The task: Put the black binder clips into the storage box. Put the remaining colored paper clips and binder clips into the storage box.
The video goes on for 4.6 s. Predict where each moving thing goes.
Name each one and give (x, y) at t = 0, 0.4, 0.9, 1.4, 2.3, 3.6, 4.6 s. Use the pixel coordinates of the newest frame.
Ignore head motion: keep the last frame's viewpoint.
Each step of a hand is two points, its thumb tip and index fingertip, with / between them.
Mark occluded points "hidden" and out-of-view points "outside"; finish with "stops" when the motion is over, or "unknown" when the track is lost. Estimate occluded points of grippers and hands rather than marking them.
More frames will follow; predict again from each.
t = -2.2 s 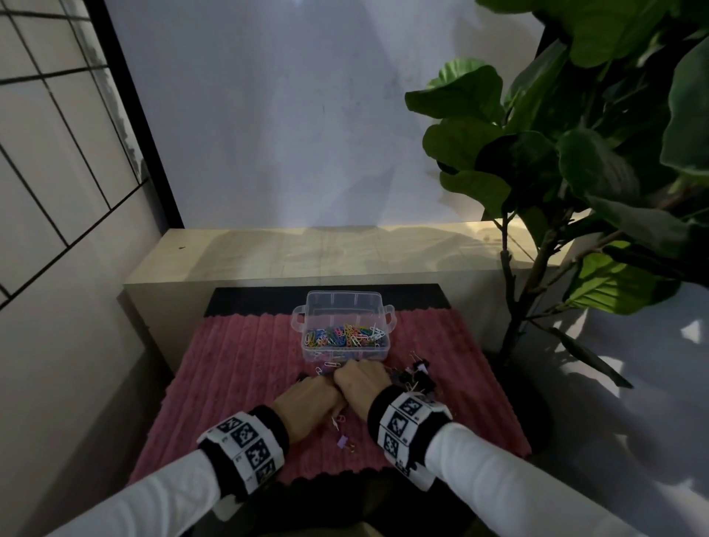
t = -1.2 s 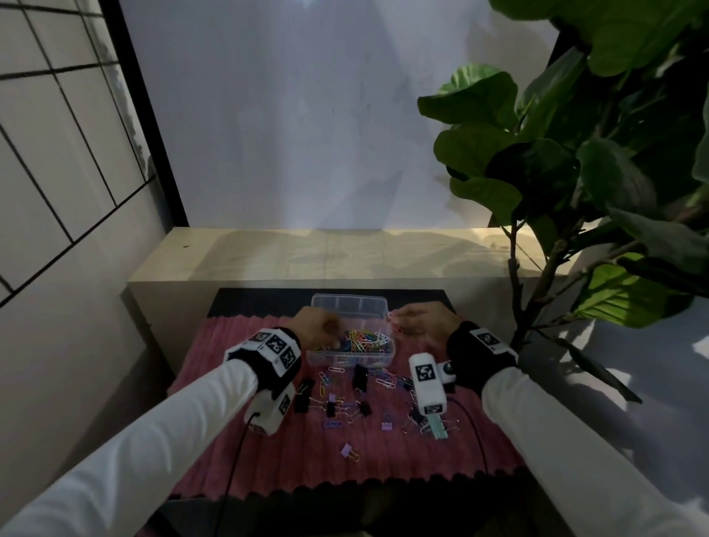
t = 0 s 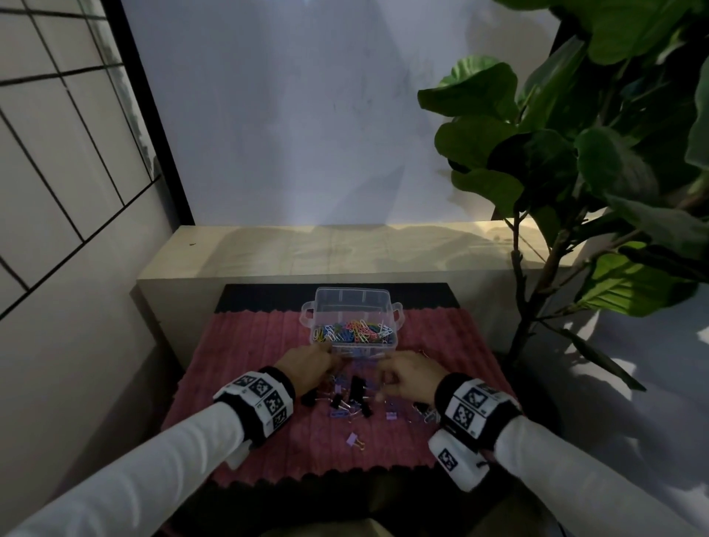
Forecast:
linked colored paper clips: hidden hidden (393, 343) (403, 354) (366, 331) hidden hidden
left hand: (326, 370)/(337, 365) (326, 367)/(344, 355) (325, 345)/(329, 345) (320, 321)/(329, 320) (333, 375)/(347, 370) (310, 364)/(312, 358) (333, 327)/(352, 312)
right hand: (377, 392)/(378, 382) (399, 371)/(372, 359) (394, 352)/(394, 349) (408, 342)/(409, 334) (387, 335)/(377, 337) (391, 356)/(399, 349) (370, 379)/(359, 362)

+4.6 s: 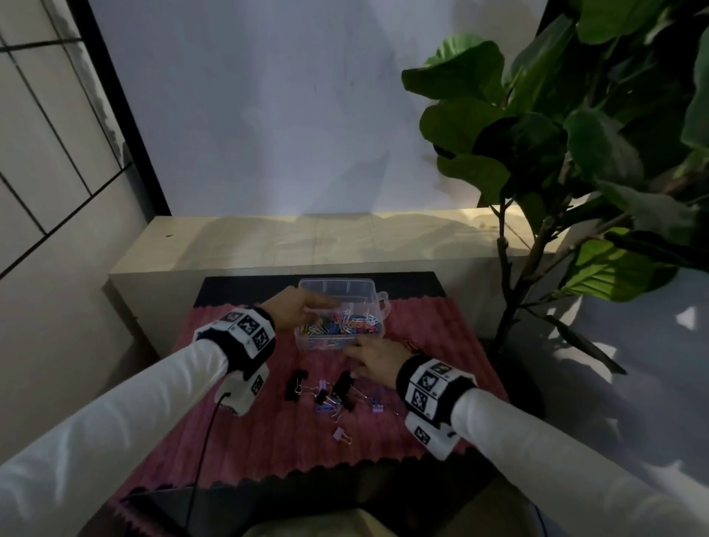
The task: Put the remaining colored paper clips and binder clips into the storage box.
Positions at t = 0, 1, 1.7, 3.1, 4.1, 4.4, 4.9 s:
bunch of black binder clips: (296, 385) (291, 382) (277, 382) (284, 382) stops
small black binder clip: hidden hidden hidden (355, 305) (341, 319) stops
left hand: (318, 320)/(337, 304) (297, 397)/(299, 382) (269, 391)/(281, 387) (278, 361)/(279, 361) (257, 405)/(263, 396) (271, 357)/(276, 356) (317, 309)/(317, 304)
right hand: (356, 371)/(345, 355) (375, 398)/(362, 393) (350, 405)/(346, 400) (360, 303)/(361, 300) (409, 364)/(402, 365) (396, 395)/(394, 371) (400, 377)/(399, 373)

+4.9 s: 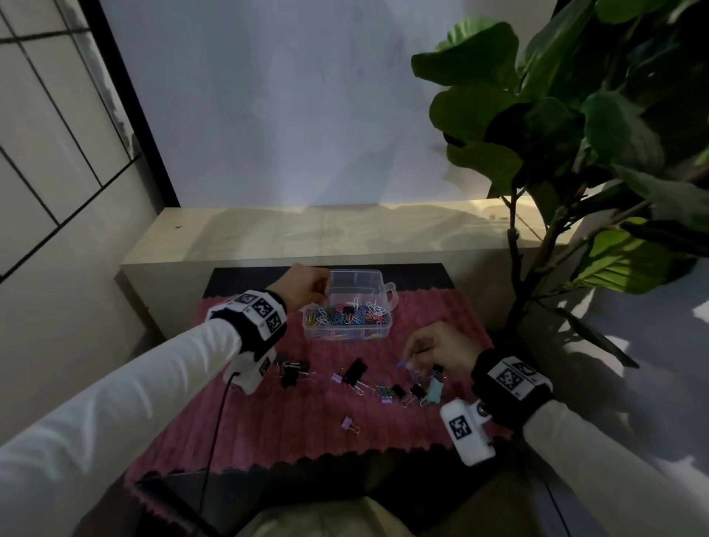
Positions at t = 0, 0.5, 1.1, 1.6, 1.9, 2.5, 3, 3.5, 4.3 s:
medium black binder clip: hidden hidden hidden (433, 364) (436, 366) (378, 363) stops
blue paper clip: (402, 362) (385, 328) (366, 290) hidden hidden hidden hidden hidden hidden
left hand: (325, 299)/(325, 295) (318, 322)/(333, 325) (384, 397)/(380, 383) (321, 299)/(323, 298) (311, 300)/(313, 299) (311, 303)/(318, 301) (326, 311)/(341, 302) (366, 398)/(381, 393) (331, 398)/(338, 387)
right hand: (408, 368)/(407, 363) (394, 330)/(397, 325) (373, 293)/(364, 293) (453, 335)/(447, 336) (416, 365)/(427, 348) (419, 351)/(418, 358) (419, 364)/(417, 347) (436, 346)/(429, 348) (426, 343)/(424, 348)

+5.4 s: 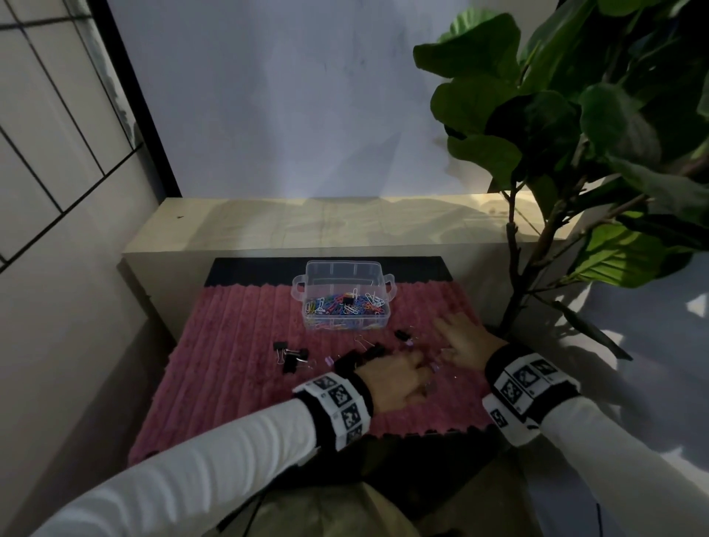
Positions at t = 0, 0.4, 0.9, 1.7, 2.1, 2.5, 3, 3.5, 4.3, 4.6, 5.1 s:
small black binder clip: (348, 300) (348, 300) (348, 300) (348, 300) (348, 300) (326, 303) (296, 308) (262, 313) (289, 388) stops
left hand: (421, 392)/(422, 372) (422, 382)/(426, 369) (369, 344)/(369, 341) (319, 289)/(332, 283) (300, 282)/(311, 284) (353, 304)/(351, 300) (337, 288)/(333, 282) (259, 315)/(260, 312) (329, 362)/(334, 355) (346, 361)/(350, 349) (319, 348)/(328, 340)
right hand: (434, 353)/(435, 336) (426, 366)/(409, 346) (436, 341)/(438, 336) (414, 381)/(414, 385) (389, 291)/(385, 289) (410, 295)/(401, 297) (421, 360)/(412, 340) (418, 331)/(416, 328) (363, 369)/(361, 354) (365, 376)/(366, 369) (387, 341)/(390, 330)

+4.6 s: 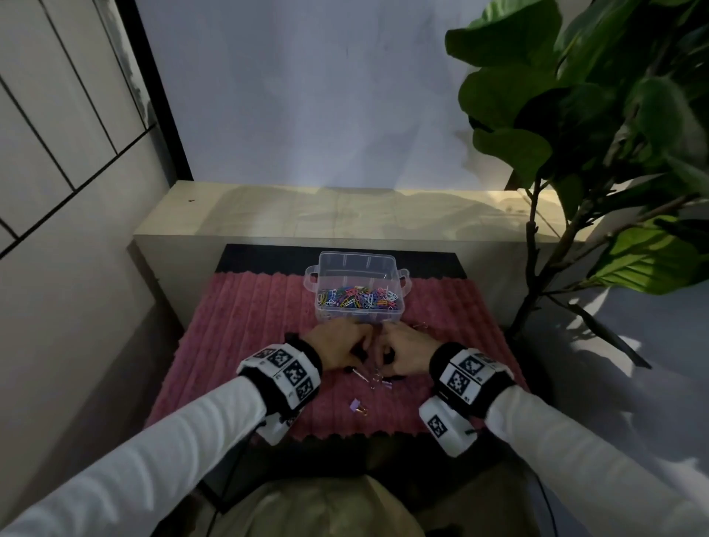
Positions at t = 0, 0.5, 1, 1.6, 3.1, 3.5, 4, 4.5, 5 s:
medium black binder clip: (390, 347) (390, 347) (390, 347) (390, 347) (390, 347) (390, 347) (429, 348) (417, 364) (405, 380)
white paper clip: (360, 375) (360, 375) (360, 375) (360, 375) (360, 375) (362, 367) (340, 277) hidden hidden
left hand: (359, 354)/(363, 343) (332, 341)/(341, 333) (261, 326)/(272, 323) (256, 329)/(270, 328) (360, 371)/(360, 357) (364, 376)/(363, 367) (339, 282)/(342, 278) (345, 287)/(358, 289) (293, 309)/(313, 299)
right hand: (377, 371)/(378, 364) (402, 337)/(406, 326) (412, 354)/(410, 352) (400, 307)/(400, 306) (364, 364)/(369, 359) (417, 341)/(413, 319) (419, 367)/(419, 361) (426, 362)/(424, 359) (417, 365)/(404, 334)

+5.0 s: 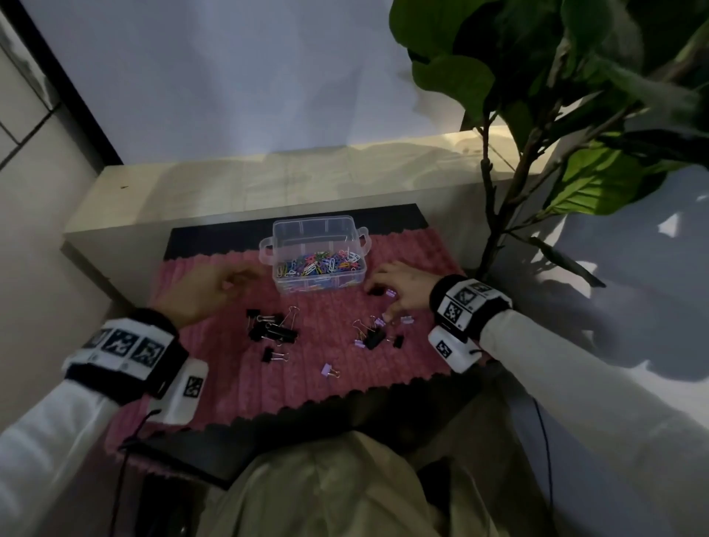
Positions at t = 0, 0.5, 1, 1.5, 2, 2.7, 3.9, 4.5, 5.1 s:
large black binder clip: (281, 333) (281, 333) (281, 333) (281, 333) (281, 333) (281, 333) (281, 333) (281, 333) (269, 322)
mint green binder clip: hidden hidden (429, 296) hidden hidden hidden hidden (330, 226) (330, 226)
bunch of black binder clips: (261, 324) (269, 330) (226, 311) (265, 252) (289, 214) (305, 236) stops
small black binder clip: (268, 354) (259, 333) (251, 314) (253, 314) (253, 314) (253, 314) (255, 315) hidden hidden
medium black binder clip: (373, 338) (373, 338) (373, 338) (370, 334) (388, 297) (347, 224) (339, 235) stops
small black binder clip: (398, 341) (398, 341) (398, 341) (398, 341) (398, 341) (398, 341) (398, 341) (398, 341) (389, 316)
small purple binder clip: (286, 317) (286, 317) (286, 317) (286, 317) (286, 317) (286, 317) (286, 317) (286, 317) (284, 333)
left hand: (245, 285)/(266, 272) (279, 351)/(277, 322) (241, 300)/(242, 303) (276, 249)/(280, 246) (295, 224)/(298, 212) (221, 310)/(236, 300) (271, 337)/(275, 296) (293, 358)/(301, 298) (279, 341)/(283, 324)
right hand: (385, 320)/(369, 293) (376, 307)/(363, 286) (427, 308)/(420, 302) (356, 361)/(352, 317) (367, 298)/(365, 296) (331, 218)/(332, 221) (328, 220)/(318, 227) (391, 329)/(394, 298) (390, 329)/(385, 319)

